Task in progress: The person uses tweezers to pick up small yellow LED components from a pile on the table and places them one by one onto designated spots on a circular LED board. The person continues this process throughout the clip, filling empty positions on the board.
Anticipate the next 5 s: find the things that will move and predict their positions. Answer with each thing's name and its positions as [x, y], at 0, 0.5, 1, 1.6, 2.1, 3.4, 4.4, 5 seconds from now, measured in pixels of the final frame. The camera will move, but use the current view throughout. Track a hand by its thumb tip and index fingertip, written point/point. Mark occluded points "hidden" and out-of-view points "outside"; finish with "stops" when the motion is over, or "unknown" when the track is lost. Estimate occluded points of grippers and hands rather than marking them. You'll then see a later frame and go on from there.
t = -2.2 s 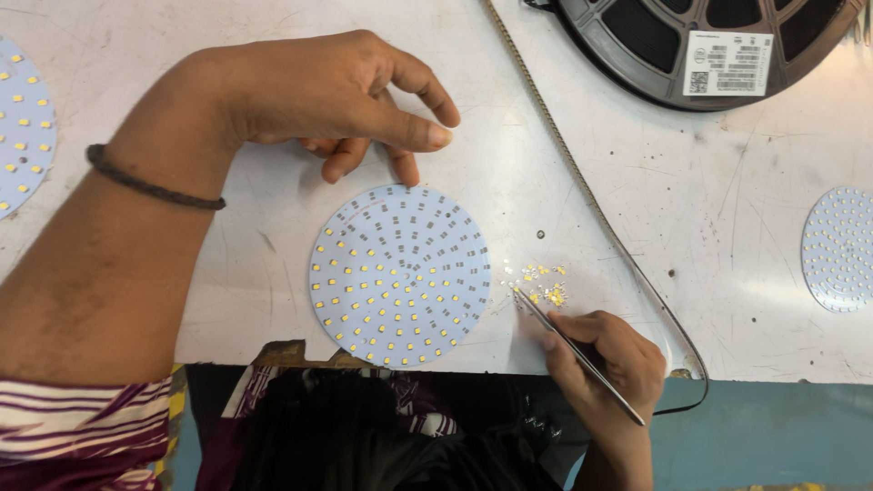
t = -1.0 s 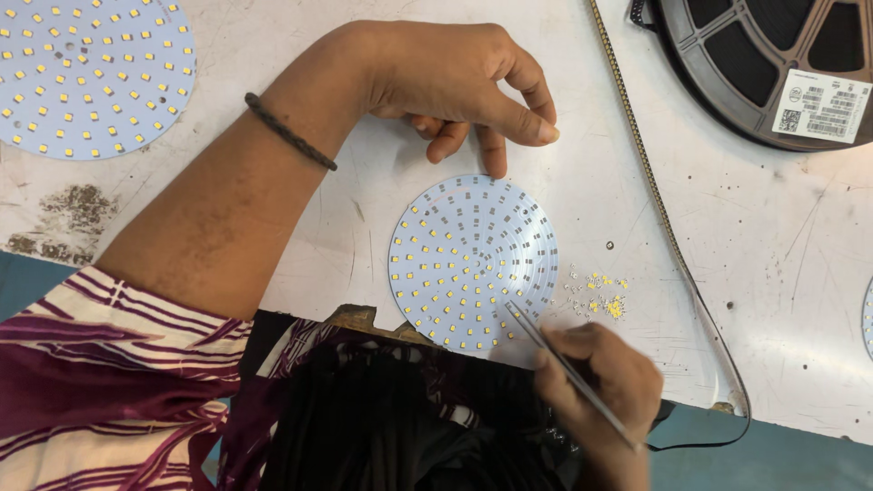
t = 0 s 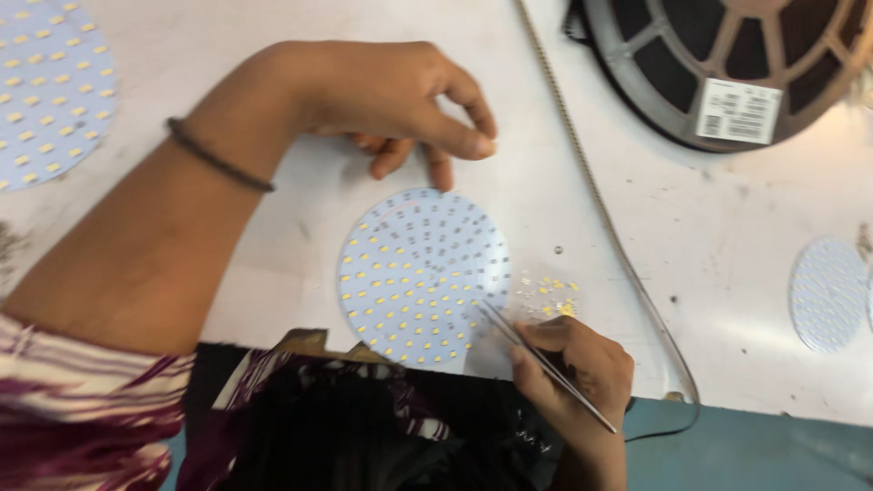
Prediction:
metal tweezers: [548, 367] [608, 363] [562, 396] [503, 400] [612, 363] [552, 373] [605, 352] [598, 345]
right hand: [517, 346]/[530, 336] [585, 333]/[596, 325] [532, 356]/[537, 360] [474, 363]/[493, 362] [594, 333]/[600, 329] [518, 351]/[531, 345] [583, 321]/[591, 316] [570, 317]/[585, 308]

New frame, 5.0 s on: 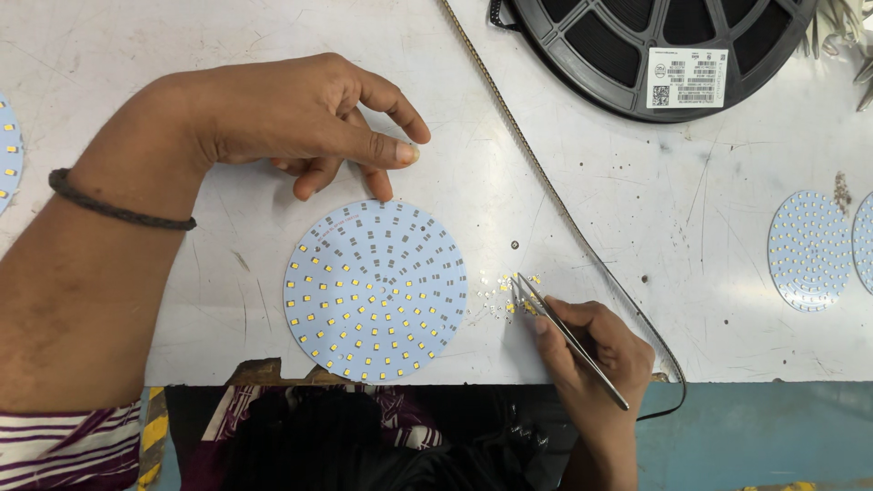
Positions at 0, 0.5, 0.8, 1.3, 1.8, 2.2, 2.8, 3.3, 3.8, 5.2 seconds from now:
metal tweezers: [572, 342] [535, 380] [536, 373] [579, 355] [566, 347] [571, 347] [574, 367] [516, 399] [581, 370] [528, 379]
left hand: [415, 165]/[412, 143] [405, 168]/[408, 144] [407, 172]/[410, 149] [408, 167]/[415, 147] [410, 168]/[417, 145] [410, 170]/[414, 146] [408, 167]/[416, 144] [405, 171]/[406, 146] [411, 164]/[415, 145] [417, 181]/[428, 151]
right hand: [540, 316]/[555, 306] [499, 363]/[514, 352] [495, 361]/[508, 350] [542, 331]/[553, 321] [532, 327]/[547, 315] [538, 324]/[550, 311] [526, 338]/[536, 327] [477, 375]/[500, 371] [549, 339]/[554, 332] [490, 361]/[508, 351]

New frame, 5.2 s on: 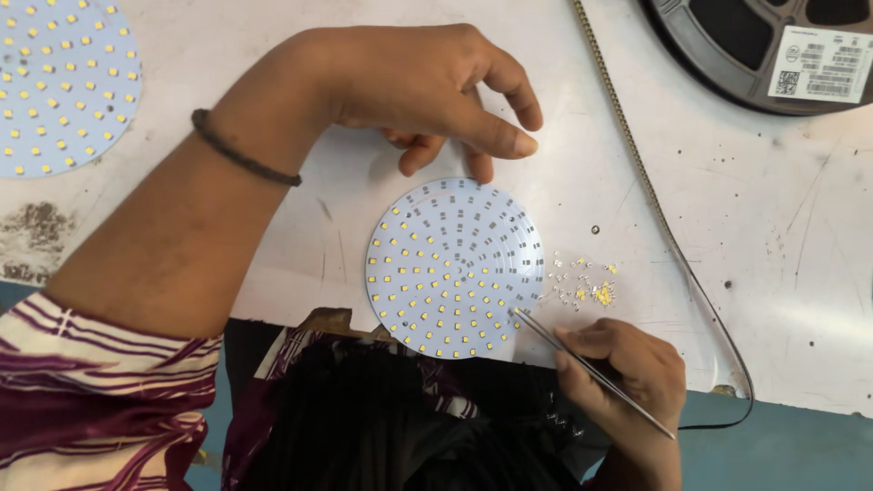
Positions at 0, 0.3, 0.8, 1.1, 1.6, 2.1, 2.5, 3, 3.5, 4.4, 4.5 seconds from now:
metal tweezers: [595, 374] [591, 369] [593, 379] [583, 342] [583, 337] [576, 347] [689, 365] [681, 372] [694, 398] [632, 371] [626, 367]
partly filled circular LED board: [454, 267] [454, 267] [454, 267] [454, 267] [454, 267] [454, 267] [454, 267] [470, 279] [455, 250] [438, 265] [438, 265]
left hand: [512, 155]/[519, 125] [519, 158]/[520, 135] [506, 151]/[510, 125] [472, 112]/[465, 99] [455, 92]/[456, 89] [320, 144]/[323, 85] [233, 312]/[227, 209] [282, 318]/[277, 201] [397, 103]/[395, 73] [453, 123]/[460, 112] [462, 124]/[472, 110]
right hand: [555, 350]/[574, 342] [548, 349]/[567, 343] [548, 359]/[565, 353] [562, 336]/[568, 327] [564, 335]/[563, 325] [557, 352]/[557, 336] [667, 336]/[650, 343] [682, 355]/[665, 381] [686, 378]/[670, 388] [600, 336]/[619, 339] [596, 334]/[618, 338]

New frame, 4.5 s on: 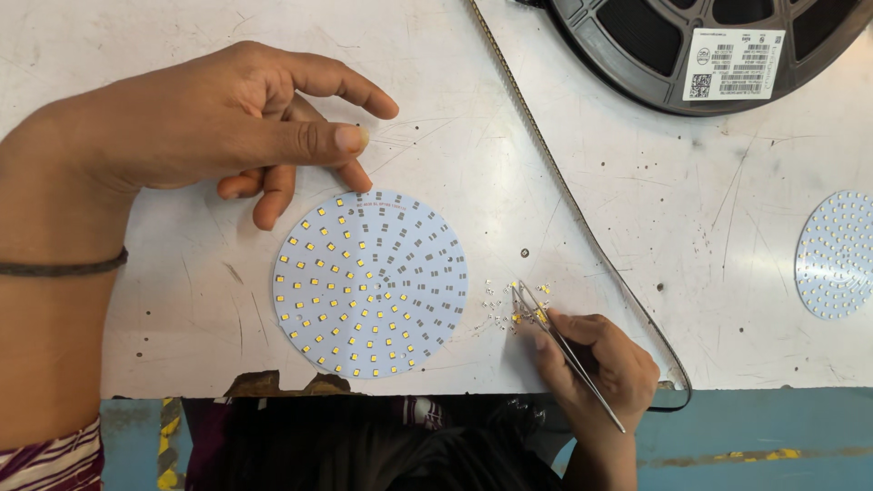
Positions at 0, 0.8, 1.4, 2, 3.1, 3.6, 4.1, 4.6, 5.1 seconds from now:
metal tweezers: [570, 357] [587, 355] [504, 355] [575, 363] [507, 355] [524, 359] [597, 336] [611, 342] [662, 318]
left hand: [363, 141]/[388, 116] [379, 146]/[405, 112] [387, 166]/[400, 113] [370, 163]/[404, 118] [383, 160]/[397, 116] [381, 161]/[408, 114] [396, 164]/[410, 123] [382, 162]/[408, 119] [413, 162]/[419, 113]
right hand: [540, 327]/[562, 330] [551, 323]/[564, 313] [466, 340]/[479, 327] [531, 331]/[539, 321] [471, 339]/[486, 329] [491, 339]/[504, 326] [571, 309]/[586, 301] [583, 319]/[588, 311] [689, 324]/[667, 333]

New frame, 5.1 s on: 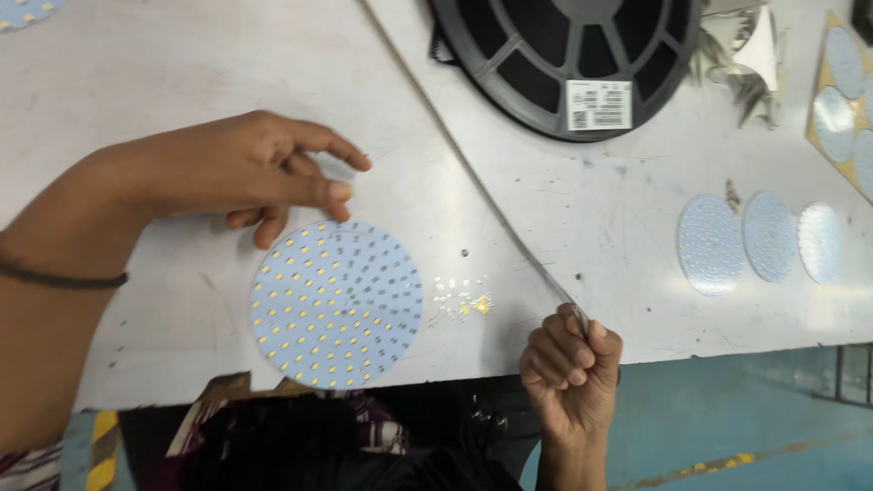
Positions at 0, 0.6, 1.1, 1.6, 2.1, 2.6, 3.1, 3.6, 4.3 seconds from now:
metal tweezers: [578, 322] [486, 385] [488, 386] [486, 387] [439, 398] [424, 410] [509, 380] [503, 379] [474, 400]
left hand: [362, 199]/[366, 161] [346, 196]/[352, 162] [342, 193]/[346, 162] [342, 192]/[346, 158] [349, 199]/[354, 169] [347, 197]/[355, 167] [351, 189]/[363, 160] stops
right hand: [599, 325]/[583, 334] [453, 367]/[473, 356] [454, 367]/[473, 359] [454, 366]/[473, 361] [413, 373]/[430, 371] [397, 380]/[417, 376] [490, 351]/[504, 355] [479, 351]/[497, 356] [449, 369]/[466, 372]

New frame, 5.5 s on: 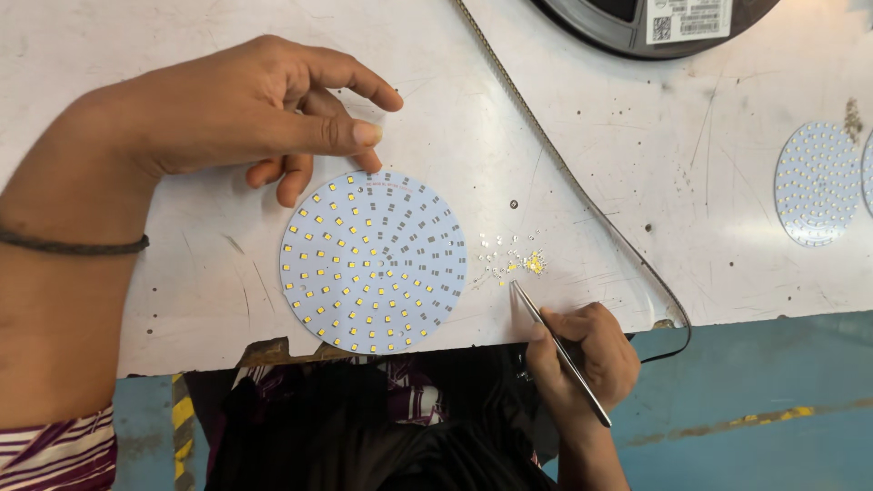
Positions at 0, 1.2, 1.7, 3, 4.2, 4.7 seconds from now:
metal tweezers: [562, 353] [547, 352] [551, 347] [549, 353] [535, 361] [531, 362]
right hand: [540, 320]/[558, 328] [521, 323]/[544, 329] [528, 317]/[545, 324] [527, 318]/[550, 322] [505, 334]/[527, 331] [501, 337]/[521, 330]

